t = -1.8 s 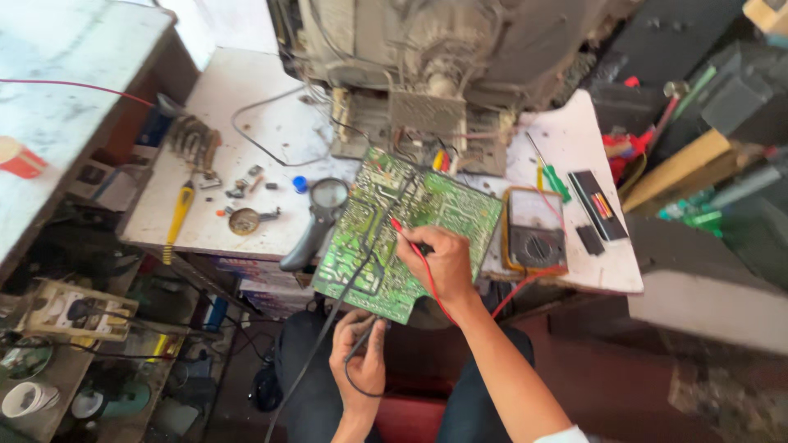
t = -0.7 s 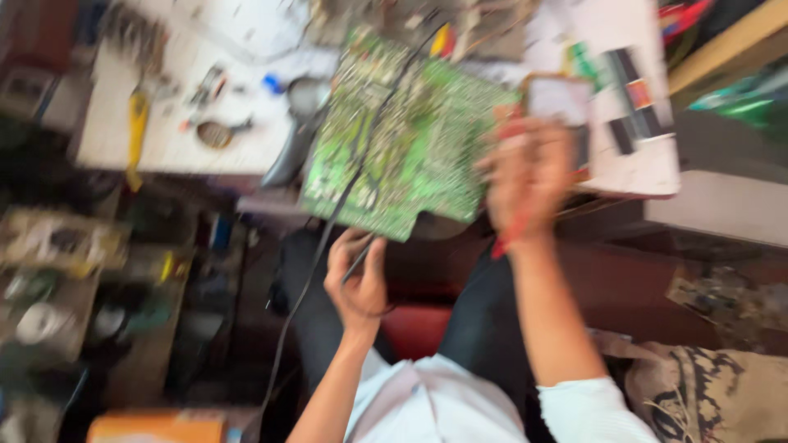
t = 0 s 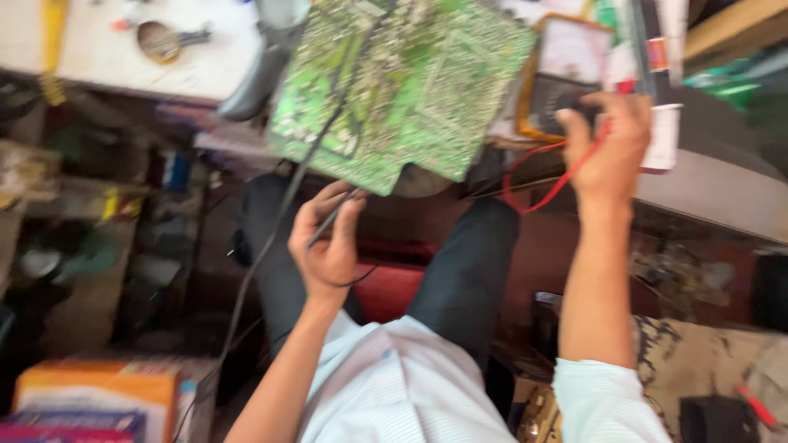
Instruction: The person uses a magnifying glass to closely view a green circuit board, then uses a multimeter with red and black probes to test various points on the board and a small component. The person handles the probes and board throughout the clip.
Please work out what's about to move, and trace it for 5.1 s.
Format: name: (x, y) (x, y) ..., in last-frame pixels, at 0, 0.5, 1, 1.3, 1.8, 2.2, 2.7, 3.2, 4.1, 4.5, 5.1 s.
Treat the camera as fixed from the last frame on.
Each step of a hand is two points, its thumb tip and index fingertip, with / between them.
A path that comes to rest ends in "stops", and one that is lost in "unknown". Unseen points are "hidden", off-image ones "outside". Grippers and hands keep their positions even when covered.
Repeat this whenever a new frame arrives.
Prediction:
red multimeter probe: (614, 108) (596, 102) (597, 97) (598, 99) (593, 93) (507, 170) (438, 197) (435, 195) (415, 187) (411, 187) (412, 181)
black multimeter probe: (332, 217) (335, 217) (336, 217) (337, 218) (334, 216) (340, 214) (354, 213) stops
left hand: (350, 204)/(348, 200) (353, 206)/(352, 203) (354, 206)/(352, 203) (355, 206)/(353, 203) (352, 204)/(350, 200) (360, 202)/(356, 198) (373, 197)/(364, 192) (372, 195)/(361, 186) stops
right hand: (566, 118)/(585, 105) (575, 116)/(575, 99) (575, 113)/(574, 96) (575, 112)/(575, 96) (574, 112)/(569, 100) (509, 168)/(520, 150) (429, 189)/(431, 185) (425, 188)/(427, 183) (404, 182)/(411, 182) (401, 183)/(407, 183) (402, 178)/(406, 176)

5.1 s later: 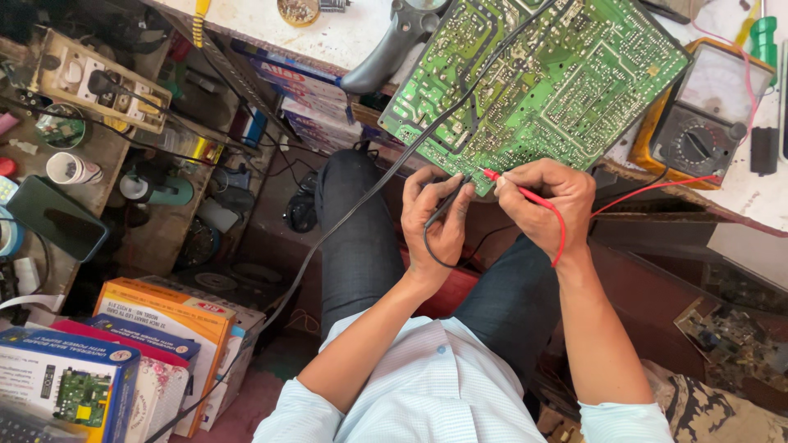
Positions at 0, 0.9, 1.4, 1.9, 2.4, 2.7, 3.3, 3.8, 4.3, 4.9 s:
left hand: (470, 190)/(461, 178) (473, 189)/(467, 180) (474, 191)/(468, 183) (475, 193)/(468, 185) (468, 196)/(458, 185) (469, 194)/(459, 183) (472, 195)/(462, 184) (479, 198)/(471, 189) (478, 201)/(470, 193) (477, 202)/(471, 196)

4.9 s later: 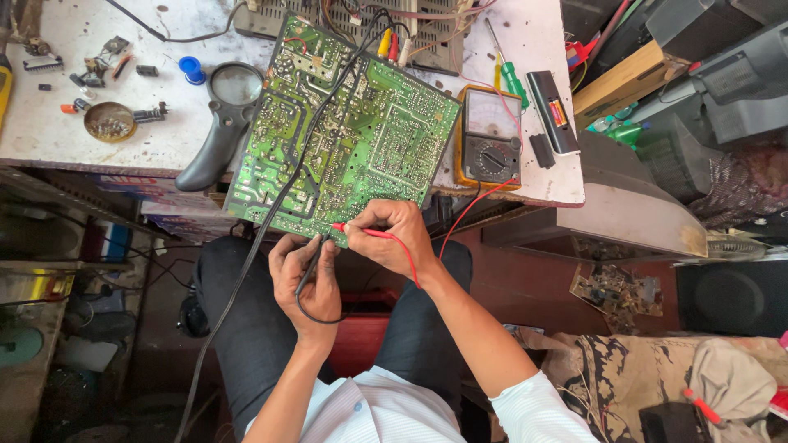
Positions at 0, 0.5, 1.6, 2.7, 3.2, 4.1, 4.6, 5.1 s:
red multimeter probe: (362, 231) (362, 231) (362, 226) (366, 227) (364, 231) (446, 263) (410, 287) (456, 291)
black multimeter probe: (311, 263) (311, 263) (310, 262) (313, 265) (313, 264) (343, 309) (391, 302) (432, 299)
left hand: (329, 245)/(322, 242) (329, 246)/(321, 242) (326, 244)/(315, 238) (331, 243)/(321, 237) (331, 246)/(323, 242) (341, 315)/(342, 302) (364, 295)/(338, 276) (364, 266)/(366, 271)
right hand: (350, 230)/(354, 232) (349, 231)/(353, 233) (348, 223)/(353, 226) (353, 226)/(358, 227) (353, 230)/(358, 232) (438, 280)/(431, 270) (395, 298)/(391, 291) (437, 313)/(435, 297)

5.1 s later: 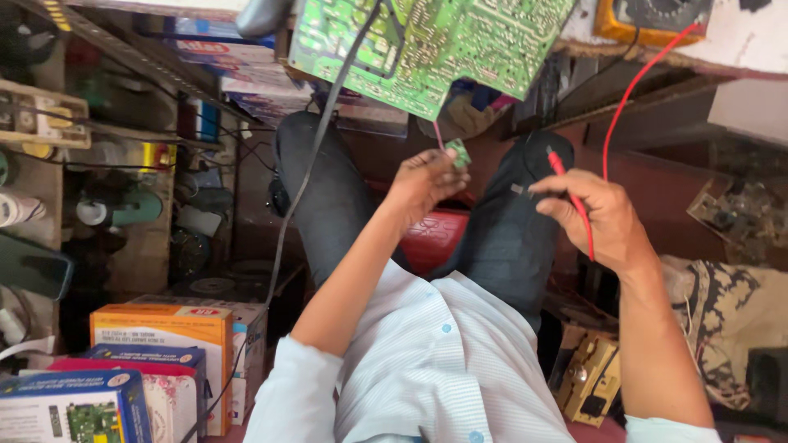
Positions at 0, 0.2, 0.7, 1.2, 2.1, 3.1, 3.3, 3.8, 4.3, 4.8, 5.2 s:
red multimeter probe: (568, 185) (578, 179) (551, 171) (539, 148) (556, 185) (566, 146) stops
black multimeter probe: (533, 192) (552, 184) (533, 163) (520, 146) (536, 203) (457, 160) (459, 155) (459, 158) (458, 157) (465, 163) (466, 164)
small green circuit board: (457, 154) (489, 172) (509, 185) (501, 171) (512, 162) (516, 150) stops
left hand: (447, 155)/(449, 162) (477, 173)/(484, 180) (499, 198)/(498, 197) (490, 185)/(489, 152) (489, 192)/(506, 160) (480, 164)/(482, 158) (482, 161)/(485, 152) (484, 162)/(486, 153) (483, 162)/(488, 151) (490, 166)/(494, 152) (491, 167)/(495, 153)
right hand: (537, 209)/(538, 190) (538, 196)/(550, 180) (519, 176)/(521, 162) (505, 159)/(511, 148) (518, 198)/(531, 193) (522, 160)/(536, 139) (524, 160)/(537, 137) (540, 153)/(545, 139) (540, 157)/(543, 143) (532, 154)/(538, 141) (533, 154)/(540, 139)

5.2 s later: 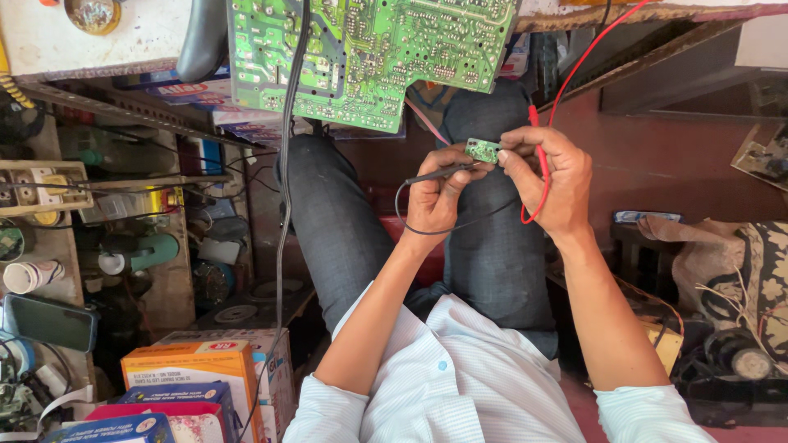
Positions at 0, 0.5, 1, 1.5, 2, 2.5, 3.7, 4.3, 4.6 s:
red multimeter probe: (539, 141) (536, 147) (534, 149) (535, 152) (529, 148) (531, 146) (518, 188) (508, 191) (509, 189)
black multimeter probe: (440, 174) (435, 156) (436, 146) (438, 155) (442, 165) (446, 174) (452, 182) stops
left hand: (464, 174)/(467, 159) (461, 163)/(465, 157) (459, 152)/(462, 147) (464, 157)/(470, 152) (469, 169)/(473, 163) stops
right hand: (503, 155)/(506, 139) (511, 150)/(506, 145) (510, 144)/(505, 146) (508, 150)/(504, 148) (497, 162)/(500, 155) (500, 159)/(502, 152) (509, 178)/(517, 182) (497, 175)/(510, 179) (498, 175)/(511, 179)

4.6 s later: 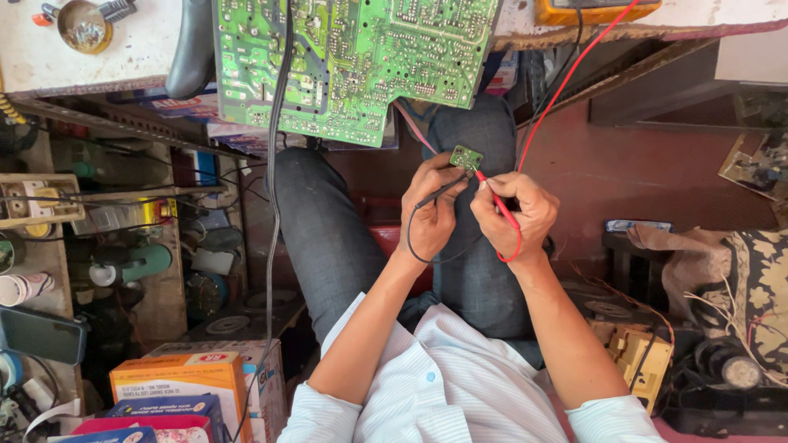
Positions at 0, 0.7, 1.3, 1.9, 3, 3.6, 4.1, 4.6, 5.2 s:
red multimeter probe: (495, 197) (490, 196) (495, 203) (494, 203) (503, 204) (501, 208) (511, 196) (507, 198) (509, 178)
right hand: (484, 183)/(496, 187) (478, 182)/(490, 186) (482, 188)/(493, 192) (481, 190)/(491, 193) (489, 187)/(501, 196) (489, 195)/(501, 201) (502, 183)/(510, 188) (498, 184)/(506, 187) (487, 176)/(495, 160)

